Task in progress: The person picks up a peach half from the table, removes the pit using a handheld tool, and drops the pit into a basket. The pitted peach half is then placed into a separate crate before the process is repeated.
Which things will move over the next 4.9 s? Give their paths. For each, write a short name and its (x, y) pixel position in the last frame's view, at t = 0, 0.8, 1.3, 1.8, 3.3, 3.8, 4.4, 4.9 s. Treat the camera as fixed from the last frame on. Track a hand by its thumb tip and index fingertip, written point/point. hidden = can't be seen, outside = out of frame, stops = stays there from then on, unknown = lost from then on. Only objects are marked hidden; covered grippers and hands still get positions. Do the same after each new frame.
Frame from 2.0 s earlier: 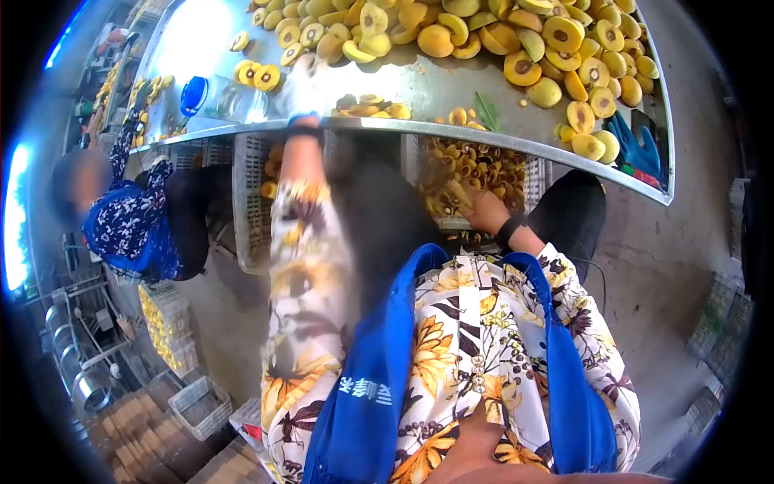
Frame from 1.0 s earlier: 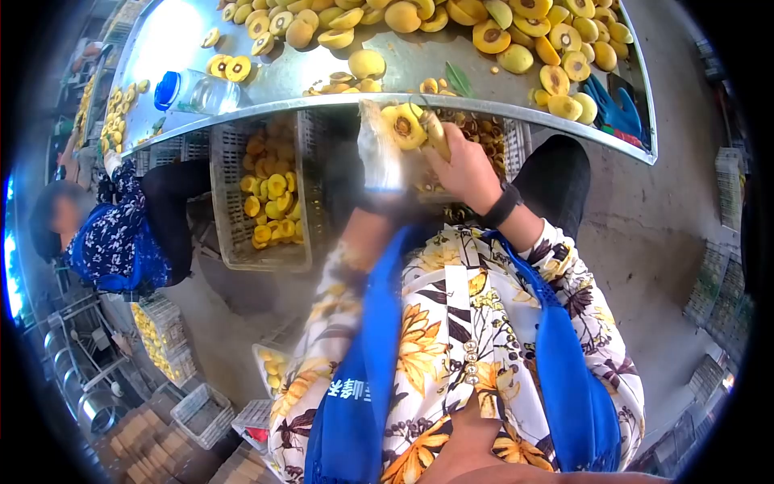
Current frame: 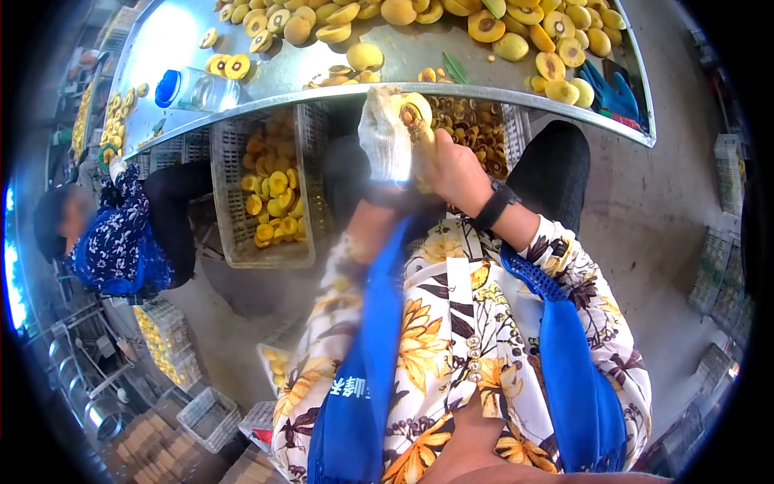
wooden-handled pitting tool: (424, 136) (424, 135) (425, 139) (427, 139) (415, 158) (412, 159) (429, 135) (426, 108)
yellow peach half: (414, 111) (416, 114) (422, 114) (424, 114) (411, 128) (411, 129) (384, 127) (408, 123)
left hand: (376, 92)/(405, 93) (380, 94)/(403, 94) (385, 91)/(406, 91) (396, 85)/(414, 92) (389, 97)/(407, 106) (393, 101)/(406, 107) (354, 105)/(369, 103) (395, 119)/(401, 114)
right hand: (428, 158)/(437, 148) (427, 161)/(436, 148) (428, 159)/(432, 152) (424, 161)/(436, 153) (412, 187)/(410, 183) (408, 194)/(405, 188) (416, 158)/(421, 152) (416, 128)/(428, 125)

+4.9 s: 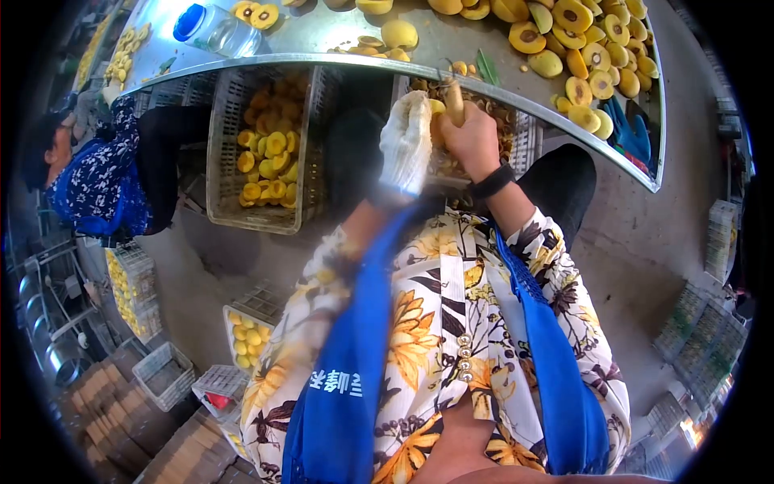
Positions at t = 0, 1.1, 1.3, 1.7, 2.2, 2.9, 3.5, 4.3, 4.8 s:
wooden-handled pitting tool: (453, 99) (478, 131) (444, 103) (443, 124) (456, 127) (445, 133) (448, 139) (450, 145) (475, 141)
yellow peach half: (399, 35) (384, 33) (390, 73) (431, 88) (443, 92) (436, 95) (447, 102) (455, 111) (426, 93)
peach pit: hidden hidden (391, 72) (433, 92) (446, 94) (437, 99) (443, 106) (445, 114) (482, 105)
left hand: (423, 102)/(428, 99) (375, 14)/(380, 10) (357, 50)/(386, 51) (412, 75)/(422, 62) (427, 80)/(433, 60) (405, 59)/(445, 72) (431, 65)/(454, 77) (452, 85)/(463, 90) (403, 63)/(435, 71)
right hand: (439, 117)/(451, 117) (465, 142)/(480, 134) (437, 117)/(454, 119) (430, 141)/(453, 141) (443, 142)/(462, 144) (437, 155)/(453, 152) (440, 157)/(450, 151) (437, 182)/(436, 168) (455, 180)/(454, 160)

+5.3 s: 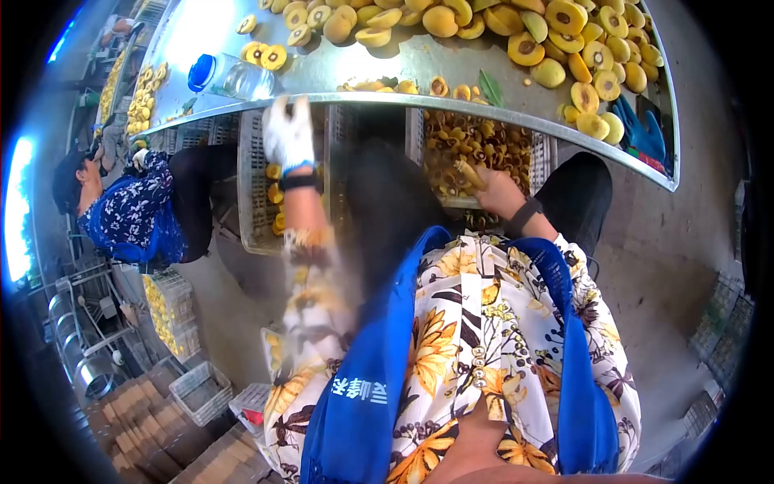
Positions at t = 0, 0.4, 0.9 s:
wooden-handled pitting tool: (470, 175) (489, 176) (483, 103)
yellow peach half: (374, 36) (398, 64) (438, 116)
left hand: (305, 99)/(284, 98) (401, 42)/(377, 26) (444, 126)/(422, 86)
right hand: (474, 193)/(468, 176) (488, 194)/(488, 171) (459, 115)/(452, 106)

